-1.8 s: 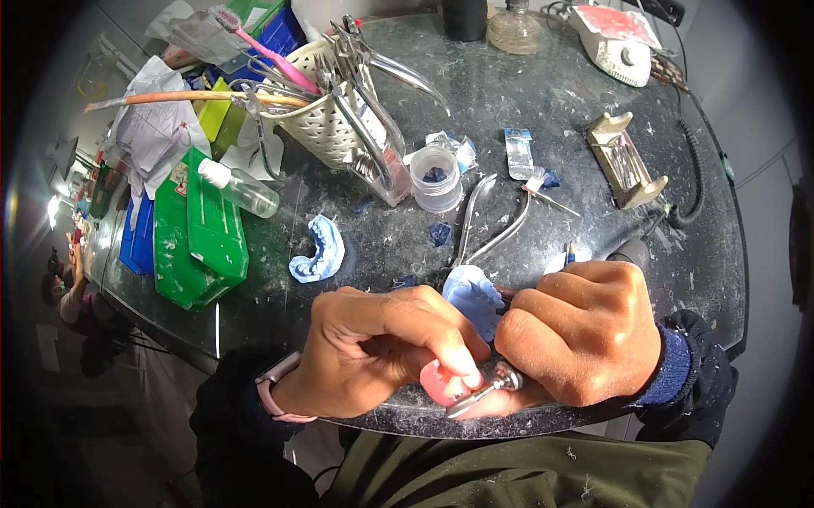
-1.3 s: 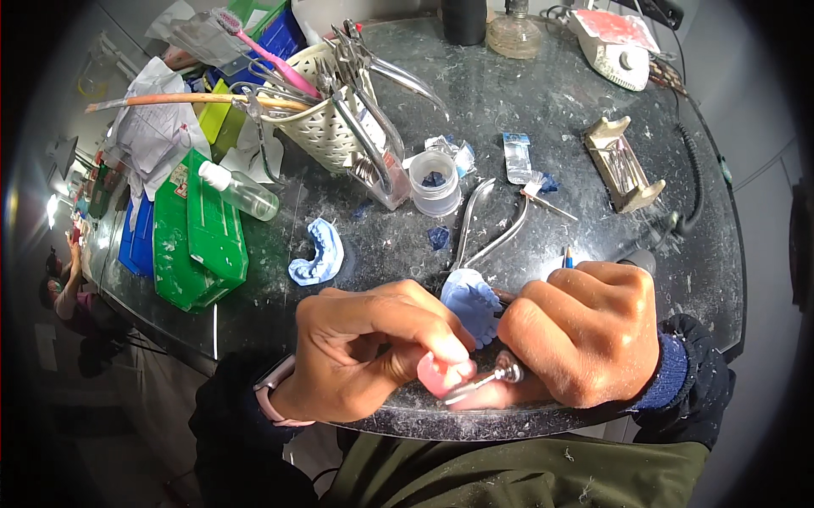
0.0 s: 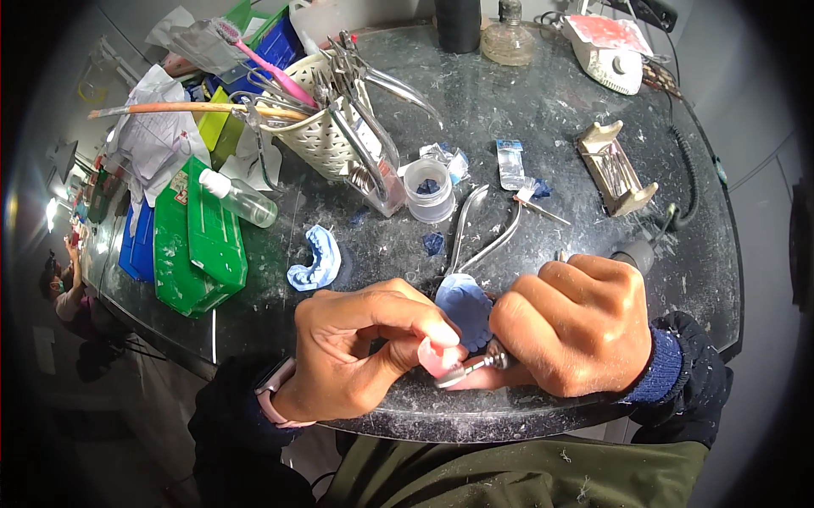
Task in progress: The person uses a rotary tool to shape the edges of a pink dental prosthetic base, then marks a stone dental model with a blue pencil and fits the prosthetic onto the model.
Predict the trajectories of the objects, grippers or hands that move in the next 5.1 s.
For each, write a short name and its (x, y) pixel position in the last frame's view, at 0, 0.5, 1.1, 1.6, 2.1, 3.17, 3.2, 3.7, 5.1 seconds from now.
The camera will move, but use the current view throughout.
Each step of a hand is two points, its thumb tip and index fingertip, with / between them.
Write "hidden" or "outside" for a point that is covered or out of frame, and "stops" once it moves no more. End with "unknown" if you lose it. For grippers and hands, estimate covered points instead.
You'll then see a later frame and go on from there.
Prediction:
pink dental prosthetic base: (436, 357) (426, 356) (428, 358) (439, 349) (446, 355) (442, 317) (443, 319) (464, 309) (466, 296)
rotary tool handpiece: (502, 354) (502, 347) (504, 348) (503, 348) (502, 357) (576, 367) (572, 371) (576, 369) (621, 293)
left hand: (437, 341)/(449, 329) (428, 339)/(446, 328) (432, 343)/(447, 331) (439, 337)/(441, 327) (438, 338)/(450, 321) (426, 350)/(414, 355) (426, 352)/(417, 361) (446, 370)/(438, 324) (453, 359)/(441, 334)
right hand: (468, 351)/(538, 332) (467, 346)/(539, 322) (468, 348)/(538, 325) (469, 355)/(538, 324) (470, 349)/(540, 323) (489, 363)/(483, 328) (488, 369)/(477, 333) (504, 375)/(481, 333) (516, 307)/(559, 283)

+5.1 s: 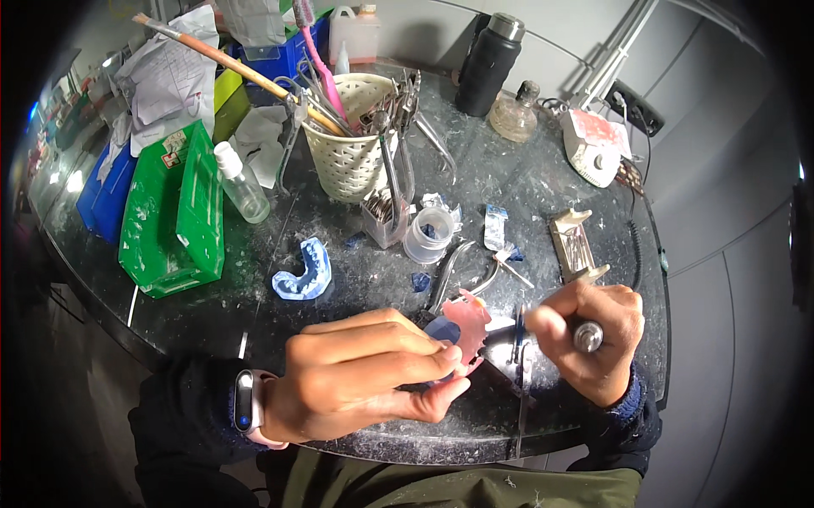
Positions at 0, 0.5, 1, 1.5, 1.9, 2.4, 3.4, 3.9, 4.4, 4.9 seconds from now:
pink dental prosthetic base: (468, 328) (477, 337) (487, 350) (453, 407) (447, 403) (438, 413) (444, 413) (448, 407) (496, 364) (512, 365)
rotary tool handpiece: (588, 337) (562, 385) (545, 419) (494, 394) (484, 389) (480, 392) (481, 390) (484, 388) (512, 383) (527, 374)
left hand: (443, 381)/(449, 356) (455, 388)/(445, 364) (454, 377)/(457, 344) (433, 383)/(457, 363) (433, 390)/(438, 381) (424, 392)/(440, 384) (433, 391)/(444, 385) (436, 390)/(443, 376) (448, 406)/(464, 371) (461, 410)/(468, 375)
right hand: (505, 342)/(540, 327) (481, 378)/(496, 351) (468, 391)/(492, 367) (447, 416)/(518, 373) (443, 407)/(512, 370) (440, 407)/(511, 374) (436, 412)/(505, 373) (440, 406)/(504, 372) (442, 408)/(519, 369) (447, 417)/(527, 373)

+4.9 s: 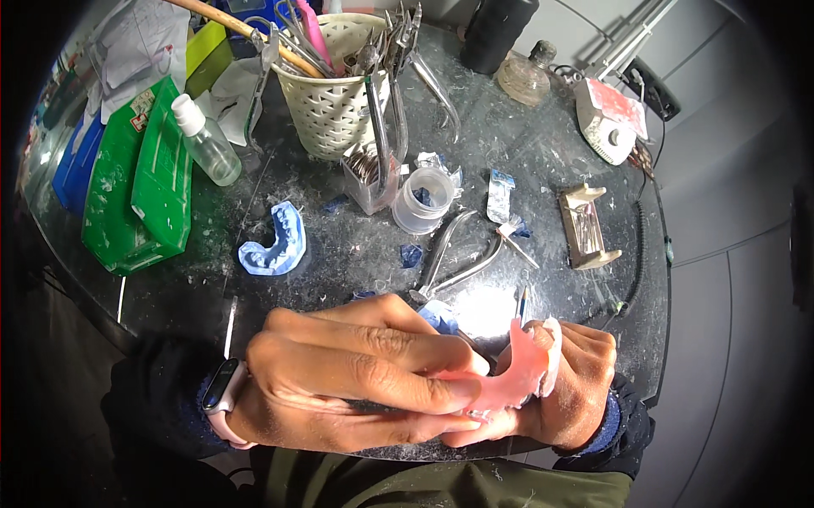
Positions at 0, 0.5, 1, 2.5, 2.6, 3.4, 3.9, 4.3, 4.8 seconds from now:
pink dental prosthetic base: (518, 375) (519, 371) (476, 315) (451, 371) (449, 372) (442, 362) (478, 344) (476, 352) (451, 365)
rotary tool handpiece: (531, 380) (550, 372) (569, 362) (546, 389) (548, 393) (560, 366) (584, 359) (573, 377) (565, 384)
left hand: (453, 423)/(463, 387) (453, 423)/(465, 389) (456, 390)/(442, 357) (444, 425)/(461, 404) (441, 421)/(457, 402) (446, 435)/(461, 388) (437, 369)/(401, 355) (420, 372)/(466, 356) (416, 396)/(439, 388)
right hand: (435, 423)/(530, 375) (436, 423)/(533, 376) (474, 399)/(524, 352) (485, 401)/(469, 395) (486, 403)/(468, 399) (498, 386)/(481, 386) (480, 389)/(481, 324) (492, 376)/(487, 348) (466, 390)/(489, 370)

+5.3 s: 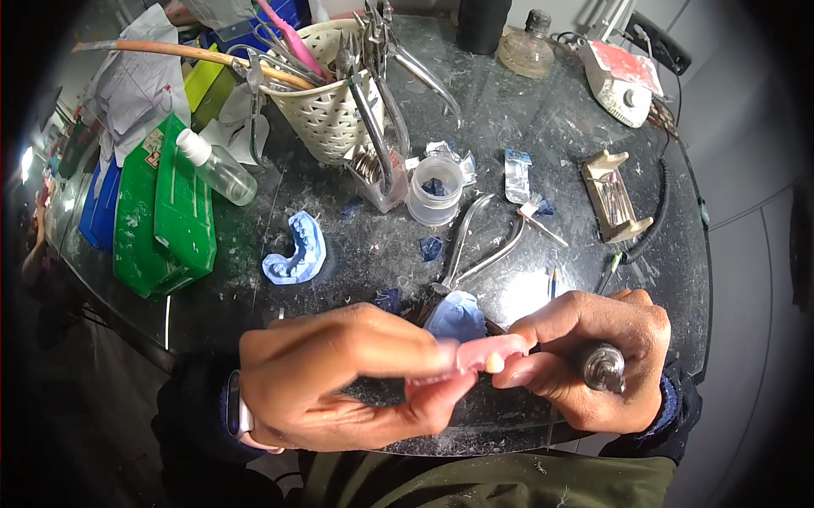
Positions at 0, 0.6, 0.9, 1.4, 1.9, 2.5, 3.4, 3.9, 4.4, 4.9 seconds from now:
pink dental prosthetic base: (476, 357) (483, 384) (482, 372) (469, 356) (469, 364) (474, 367) (491, 332) (484, 354) (486, 352) (471, 352)
rotary tool handpiece: (603, 366) (596, 360) (565, 371) (532, 365) (528, 384) (526, 385) (590, 367) (571, 389) (593, 385) (593, 341)
left hand: (456, 379)/(449, 340) (449, 405)/(471, 371) (437, 410)/(448, 373) (449, 401)/(445, 367) (447, 412)/(446, 373) (449, 409)/(455, 373) (451, 352)/(469, 347) (455, 346)/(465, 342) (468, 370)/(441, 333) (450, 420)/(468, 359)
right hand: (501, 370)/(521, 356) (554, 354)/(511, 352) (474, 450)/(548, 351) (463, 433)/(537, 357) (464, 441)/(540, 366) (467, 434)/(545, 364) (495, 353)/(526, 325) (486, 378)/(503, 356) (495, 371)/(523, 355) (491, 365)/(540, 317)

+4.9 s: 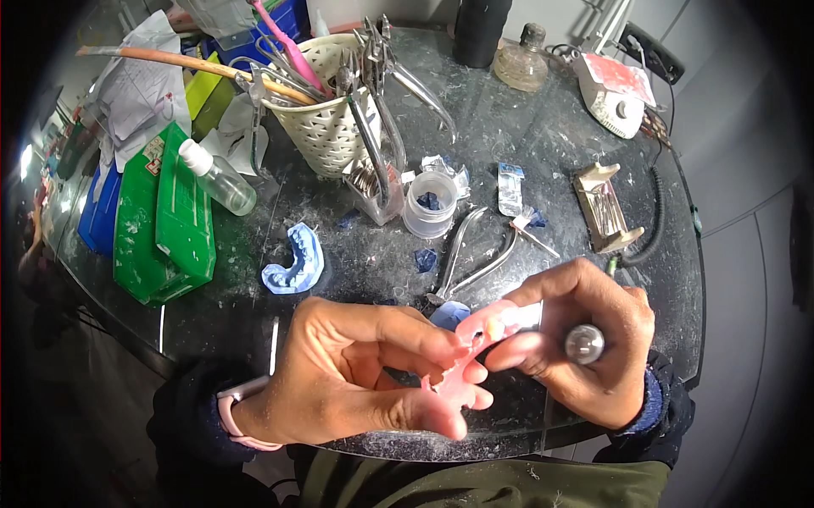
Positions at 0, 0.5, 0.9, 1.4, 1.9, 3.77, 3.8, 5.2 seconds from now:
pink dental prosthetic base: (468, 353) (478, 332) (478, 336) (478, 333) (479, 337) (480, 353) (480, 353) (468, 377)
rotary tool handpiece: (584, 343) (524, 355) (517, 363) (512, 360) (515, 362) (584, 390) (583, 390) (526, 379)
left hand: (449, 416)/(465, 359) (455, 419)/(468, 361) (454, 419)/(467, 361) (455, 412)/(465, 362) (457, 419)/(469, 361) (448, 369)/(455, 345) (448, 370)/(454, 345) (456, 401)/(424, 365)
right hand: (487, 365)/(534, 321) (459, 391)/(503, 340) (460, 394)/(488, 339) (460, 387)/(486, 333) (460, 391)/(487, 336) (487, 366)/(509, 324) (487, 367)/(508, 327) (456, 445)/(536, 371)

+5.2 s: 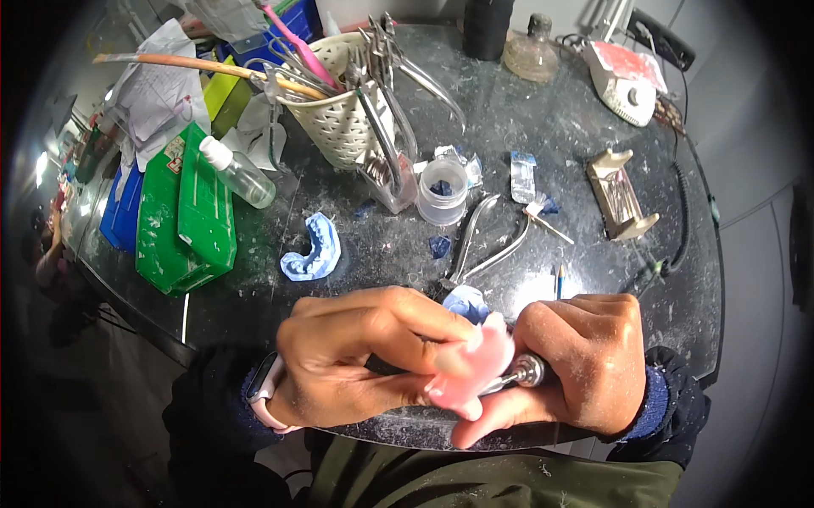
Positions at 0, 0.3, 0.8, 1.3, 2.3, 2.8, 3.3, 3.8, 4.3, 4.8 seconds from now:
pink dental prosthetic base: (471, 366) (459, 384) (453, 390) (448, 394) (458, 380) (449, 383) (446, 395) (431, 389) (452, 386) (541, 314)
rotary tool handpiece: (530, 370) (511, 375) (503, 376) (511, 373) (500, 375) (500, 379) (504, 382) (572, 342) (593, 382) (659, 332)
left hand: (460, 391)/(425, 353) (454, 408)/(431, 361) (447, 400)/(424, 361) (440, 375)/(439, 372) (455, 377)/(414, 362) (442, 363)/(412, 361) (447, 396)/(400, 367) (450, 409)/(424, 345) (460, 370)/(456, 362) (449, 349)/(443, 237)
right hand: (459, 435)/(541, 361) (456, 412)/(539, 353) (459, 403)/(536, 357) (464, 408)/(535, 350) (464, 397)/(537, 352) (472, 387)/(542, 349) (468, 397)/(539, 350) (495, 388)/(591, 338) (496, 406)/(480, 336) (566, 312)/(574, 279)

